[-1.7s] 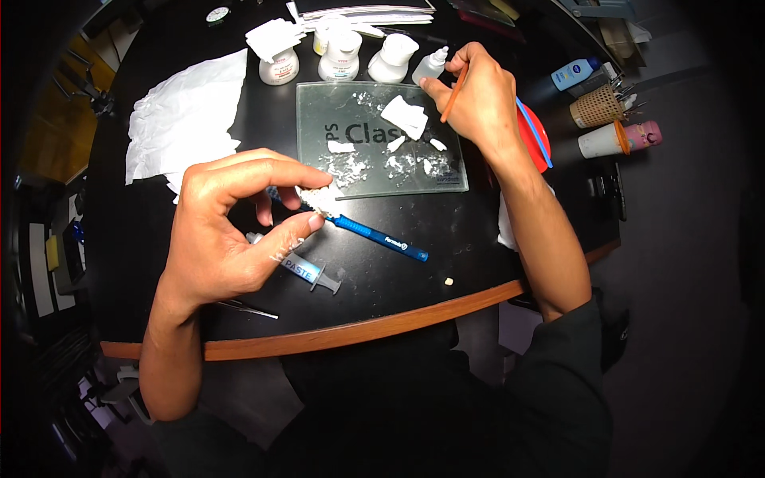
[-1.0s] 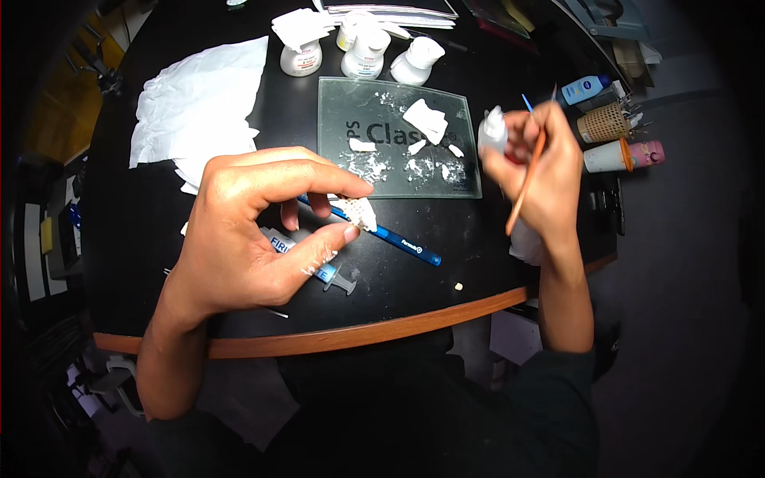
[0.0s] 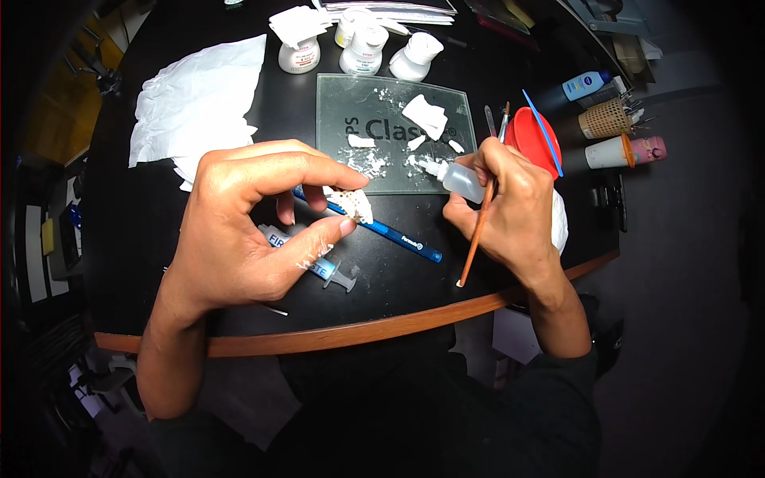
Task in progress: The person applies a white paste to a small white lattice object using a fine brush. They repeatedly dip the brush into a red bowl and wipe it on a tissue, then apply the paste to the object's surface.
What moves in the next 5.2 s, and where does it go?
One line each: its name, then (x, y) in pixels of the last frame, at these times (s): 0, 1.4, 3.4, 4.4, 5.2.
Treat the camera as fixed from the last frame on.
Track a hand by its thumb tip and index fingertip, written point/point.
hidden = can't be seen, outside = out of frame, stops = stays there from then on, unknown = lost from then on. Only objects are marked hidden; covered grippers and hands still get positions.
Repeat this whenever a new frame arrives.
small white lattice piece: (353, 204) (324, 167) hidden (351, 212) (352, 202)
fine brush with orange wooden handle: (485, 201) (561, 136) (505, 253) (571, 199) (456, 132)
small clear dropper bottle: (458, 178) (458, 70) stops
blue plastic spatula: (544, 131) (529, 103) (469, 198) (554, 131) (547, 143)
left hand: (334, 225)/(354, 189) (312, 194)/(330, 153) unknown
right hand: (467, 191)/(492, 182) (531, 92)/(558, 106) (479, 214)/(496, 230) (560, 149)/(577, 174) (432, 111)/(446, 112)

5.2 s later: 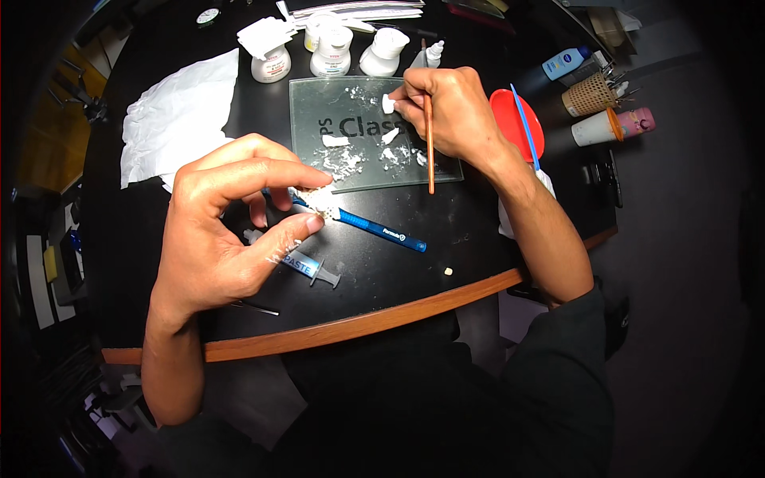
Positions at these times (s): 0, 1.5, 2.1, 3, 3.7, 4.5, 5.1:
small white lattice piece: (320, 202) hidden (339, 214) (352, 224) (347, 228) (343, 227) (335, 214)
fine brush with orange wooden handle: (429, 122) (465, 167) (440, 216) (517, 208) (495, 200) (558, 234) (486, 166)
small folded white tissue: (390, 104) (415, 124) (419, 109) stops
right hand: (402, 104)/(416, 104) (432, 132)/(433, 132) (360, 228)/(416, 217) (508, 165)/(468, 163) (462, 180)/(463, 178) (538, 208)/(545, 209) (450, 139)/(453, 126)

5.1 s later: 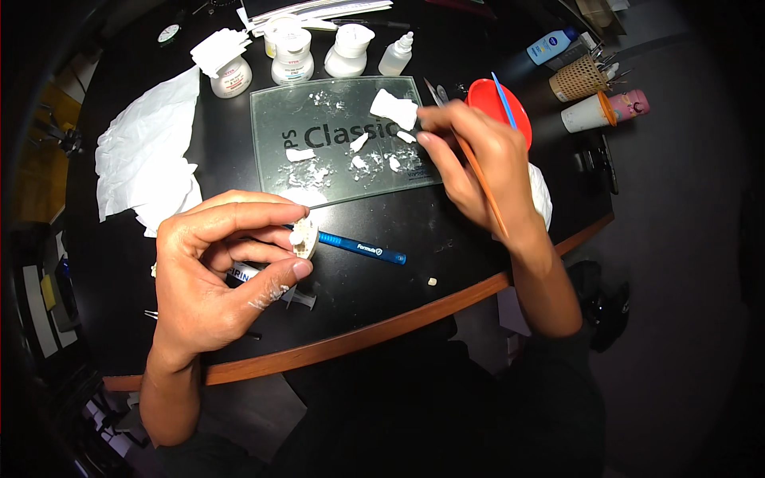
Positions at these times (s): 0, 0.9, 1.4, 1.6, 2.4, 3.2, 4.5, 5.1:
small white lattice piece: (304, 237) (309, 234) (317, 241) (317, 246) (321, 252) (320, 242) stops
fine brush with orange wooden handle: (472, 165) (461, 207) (485, 177) (493, 194) (487, 197) (486, 195) (431, 276) (430, 274)
small folded white tissue: (393, 109) (398, 155) (382, 104) stops
left hand: (299, 267)/(298, 211) (305, 265)/(306, 208) (311, 269)/(318, 217) (310, 275)/(318, 223) (307, 285)/(320, 229) (310, 269)/(319, 217) stops
right hand: (431, 138)/(433, 123) (424, 164)/(415, 152) (467, 147)/(449, 125) (464, 167)/(450, 155) (455, 177)/(449, 178) (467, 181)/(452, 171) (381, 263)/(381, 258) (383, 262)/(384, 255)

